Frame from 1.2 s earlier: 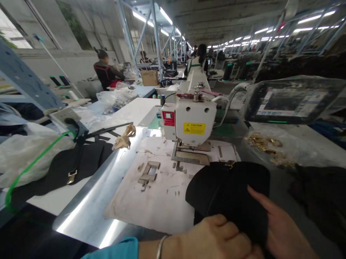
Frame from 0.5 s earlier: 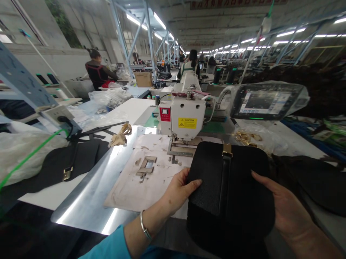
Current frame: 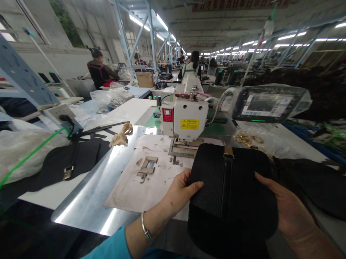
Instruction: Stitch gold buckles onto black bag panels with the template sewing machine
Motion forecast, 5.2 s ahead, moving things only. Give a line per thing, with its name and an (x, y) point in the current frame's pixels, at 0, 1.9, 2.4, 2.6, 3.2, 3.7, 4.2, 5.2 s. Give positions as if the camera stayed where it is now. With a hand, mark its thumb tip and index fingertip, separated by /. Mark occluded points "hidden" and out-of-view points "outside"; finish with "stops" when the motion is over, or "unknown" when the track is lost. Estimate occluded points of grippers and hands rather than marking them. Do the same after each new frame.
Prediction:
black bag panel with gold buckle: (231, 194) (245, 167) (242, 169) (245, 176) (236, 164) (237, 171) stops
left hand: (206, 184)/(200, 178) (222, 172)/(211, 155) (224, 182)/(224, 153) (232, 190)/(229, 148) (224, 166)/(218, 160) (231, 175)/(223, 167) (231, 175)/(224, 168) (234, 184)/(228, 176)

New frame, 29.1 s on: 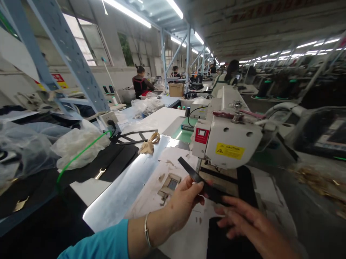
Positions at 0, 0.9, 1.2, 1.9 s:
narrow black strap: (203, 184) (232, 195) (234, 196) (229, 197)
left hand: (208, 184)/(207, 184) (233, 190)/(232, 190) (235, 194)/(237, 193) (226, 213)/(232, 204)
right hand: (229, 208)/(220, 200) (256, 213)/(247, 212) (250, 214)/(247, 206) (247, 191)/(240, 185)

